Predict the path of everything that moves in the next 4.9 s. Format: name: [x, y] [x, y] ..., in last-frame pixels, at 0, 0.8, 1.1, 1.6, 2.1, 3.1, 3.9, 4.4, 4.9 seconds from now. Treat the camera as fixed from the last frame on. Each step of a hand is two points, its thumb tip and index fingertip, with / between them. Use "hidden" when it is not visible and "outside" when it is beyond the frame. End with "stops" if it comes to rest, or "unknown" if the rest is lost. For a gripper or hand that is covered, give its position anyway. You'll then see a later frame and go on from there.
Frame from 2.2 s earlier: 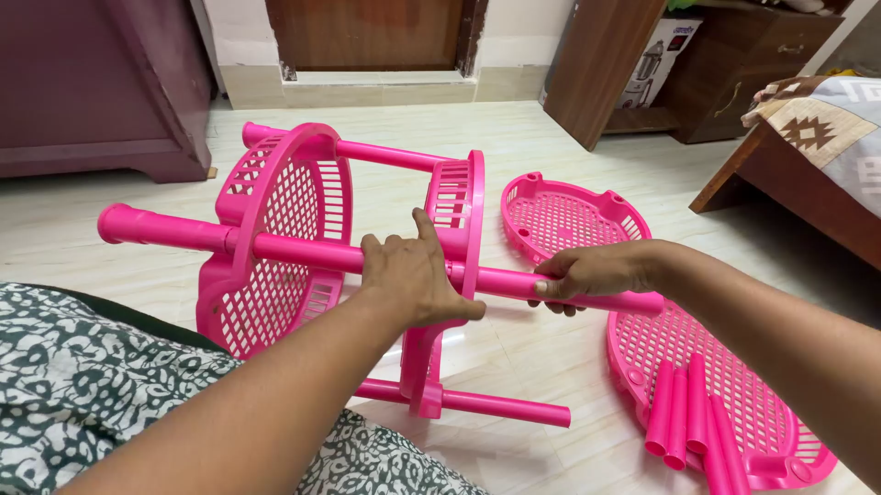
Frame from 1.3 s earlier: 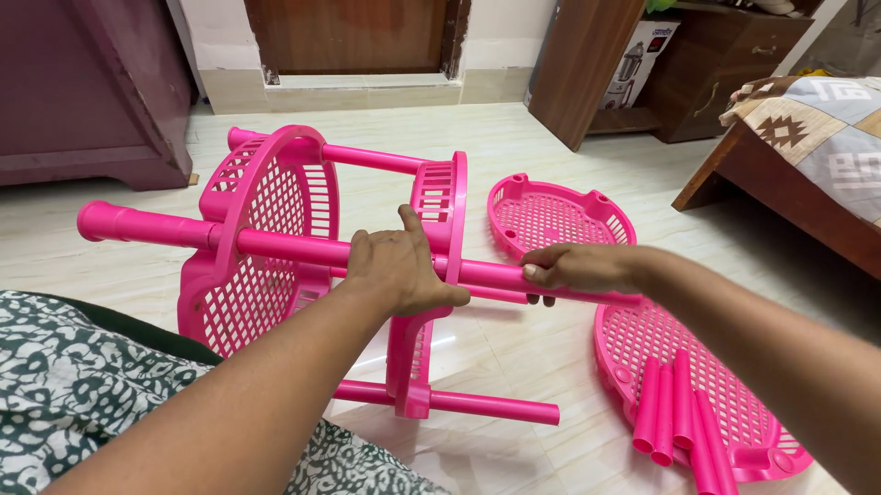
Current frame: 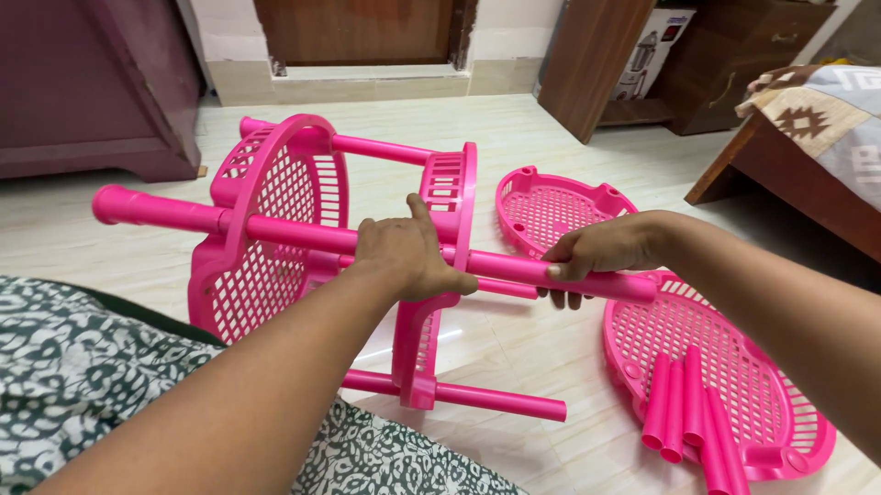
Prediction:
pink plastic tube: [559, 276] [559, 276] [562, 278] [559, 276] [560, 279] [558, 284] [551, 312] [580, 339] [675, 384]
right hand: [546, 281]/[546, 297] [543, 291]/[549, 264] [550, 275]/[541, 285] [550, 290]/[550, 270] [545, 281]/[549, 275] [546, 306]/[560, 274] [538, 331]/[551, 309] [570, 340]/[564, 338] [671, 385]/[671, 390]

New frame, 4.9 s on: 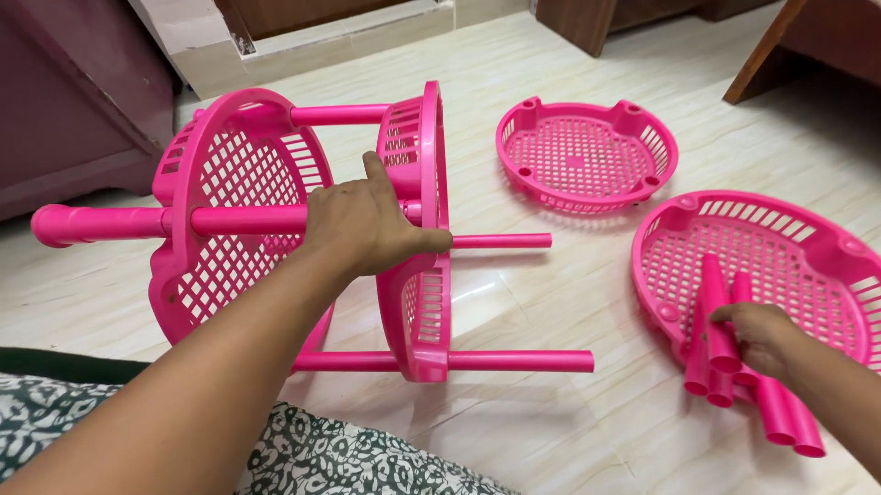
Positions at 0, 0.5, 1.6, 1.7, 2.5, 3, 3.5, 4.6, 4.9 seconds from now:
pink plastic basket rack: [306, 231] [314, 231] [302, 237] [305, 231] [309, 220] [305, 243] [292, 251] [292, 248] [289, 243]
pink plastic tube: [717, 313] [708, 317] [680, 330] stops
pink plastic tube: [520, 360] [529, 352] [522, 359] [520, 361] [547, 321] [568, 260] [582, 230] [579, 206] [576, 208]
pink plastic tube: [500, 241] [506, 234] [486, 240] [488, 247] [498, 318] [506, 370] [520, 415] stops
left hand: [450, 244]/[362, 153] [447, 247]/[359, 159] [446, 255]/[361, 159] [440, 243]/[359, 156] [378, 367]/[359, 312] [424, 321]/[371, 255] [453, 283]/[381, 237] [461, 249]/[391, 230] [455, 251]/[389, 232]
right hand: [713, 312]/[714, 317] [701, 331]/[718, 306] [505, 371]/[504, 357] [506, 375]/[503, 364] [529, 338]/[531, 341] [546, 266]/[549, 282] [550, 224]/[555, 248] [558, 221]/[561, 223] [547, 220]/[557, 235]

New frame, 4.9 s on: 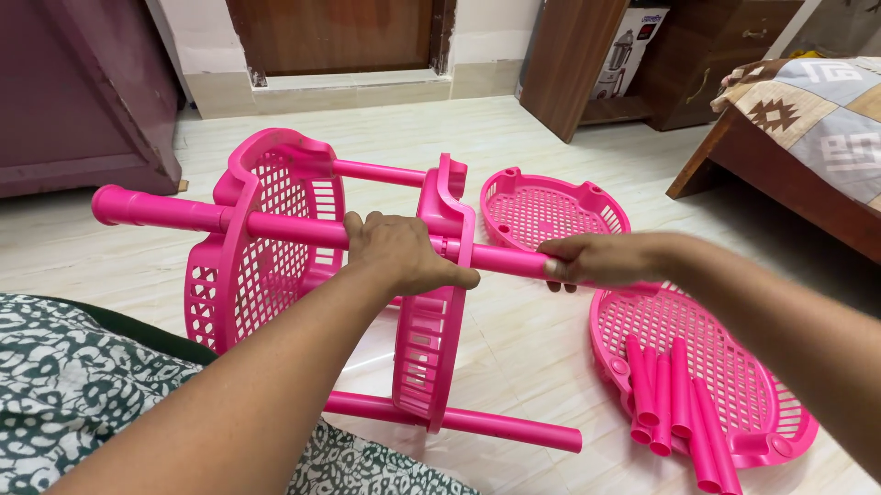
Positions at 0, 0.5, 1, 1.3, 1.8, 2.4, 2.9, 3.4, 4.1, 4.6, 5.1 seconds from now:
right hand: [542, 274]/[547, 288] [541, 264]/[541, 280] [542, 267]/[544, 285] [539, 263]/[541, 284] [549, 268]/[561, 278] [548, 271]/[552, 287] [549, 267]/[547, 283] [558, 273]/[569, 285] [564, 278]/[564, 292] [559, 291]/[560, 261] [553, 293]/[566, 266]

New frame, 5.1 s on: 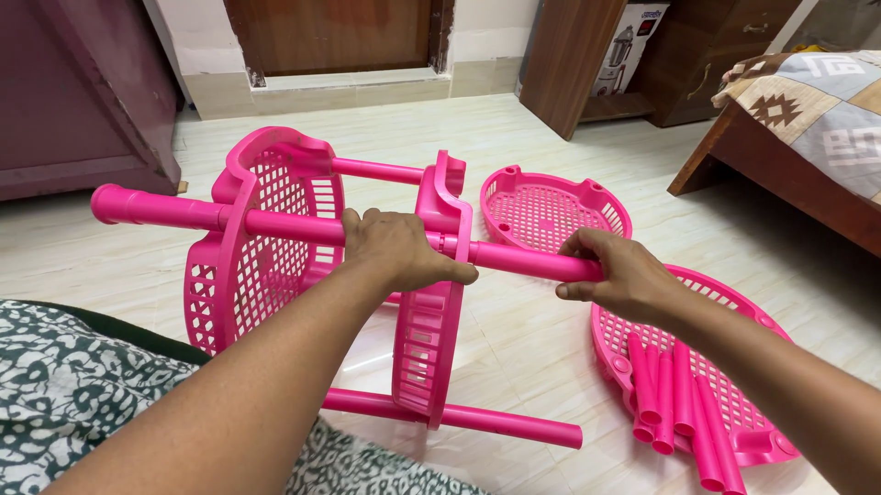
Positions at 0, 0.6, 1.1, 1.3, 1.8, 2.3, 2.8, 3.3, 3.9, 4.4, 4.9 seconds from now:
pink plastic basket rack: [332, 261] [333, 262] [334, 261] [335, 261] [336, 264] [340, 266] [348, 271] [344, 266] [345, 273] [344, 259] [327, 286]
pink plastic tube: [564, 268] [565, 269] [566, 271] [565, 272] [633, 321] [688, 403] [683, 418] [666, 406] stops
pink plastic tube: [511, 425] [511, 424] [513, 423] [513, 423] [518, 421] [521, 418] [527, 418] [525, 420] [519, 438] [510, 402] [563, 319]
left hand: [472, 284]/[413, 266] [474, 282]/[413, 263] [476, 283]/[413, 262] [476, 281]/[415, 262] [473, 282]/[411, 265] [467, 283]/[405, 267] [466, 286]/[408, 268] [473, 282]/[412, 249] [416, 233]/[403, 229] [327, 380]/[345, 341] [349, 315]/[345, 285]
right hand: [554, 293]/[566, 265] [571, 278]/[567, 264] [569, 295]/[580, 264] [574, 302]/[585, 269] [628, 334]/[641, 319] [684, 400]/[696, 403] [674, 420]/[699, 419] [548, 377]/[552, 365] [521, 446]/[506, 427] [524, 414]/[497, 397] [554, 319]/[542, 326]

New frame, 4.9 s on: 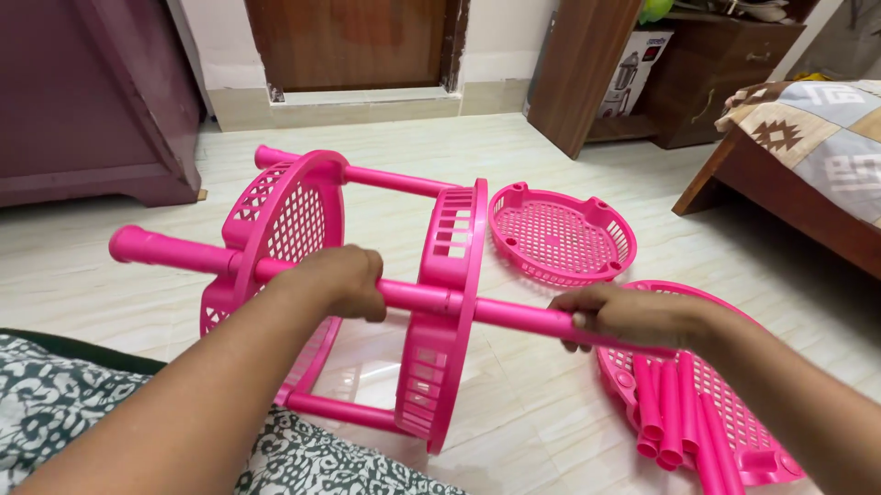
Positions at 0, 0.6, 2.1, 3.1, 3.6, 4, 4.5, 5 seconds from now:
pink plastic tube: [575, 327] [582, 296] [581, 282] stops
left hand: [371, 317]/[367, 289] [486, 327]/[413, 260] [484, 311]/[425, 269] stops
right hand: [567, 327]/[554, 334] [561, 290]/[565, 313] [590, 291]/[593, 298] [604, 294]/[600, 290] [580, 277]/[574, 289] [574, 283]/[572, 292] [576, 296]/[579, 269] [575, 301]/[587, 272]

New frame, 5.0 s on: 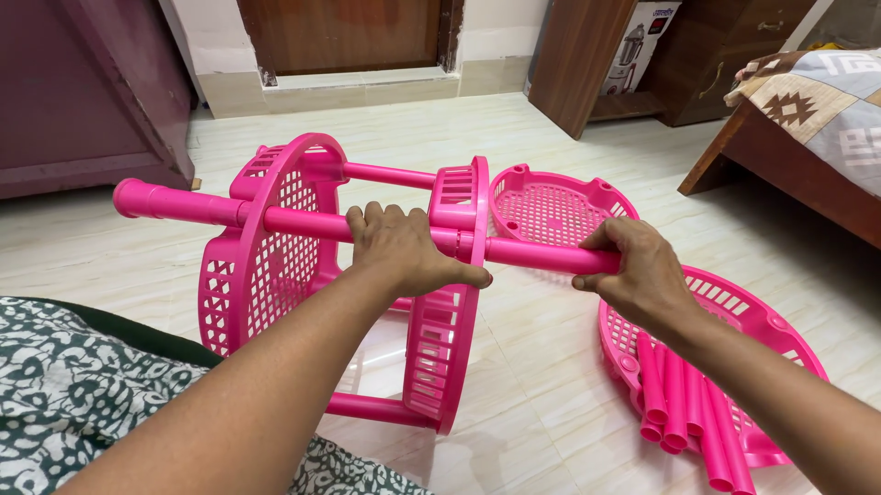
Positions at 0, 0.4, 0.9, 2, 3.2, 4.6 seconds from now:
pink plastic tube: [582, 261] [583, 261] [581, 260] [579, 262] [582, 263] [568, 318]
right hand: [576, 283]/[589, 253] [573, 266]/[567, 274] [567, 281]/[571, 252] [569, 287]/[582, 262] [571, 289]/[579, 252] [544, 318]/[542, 329]

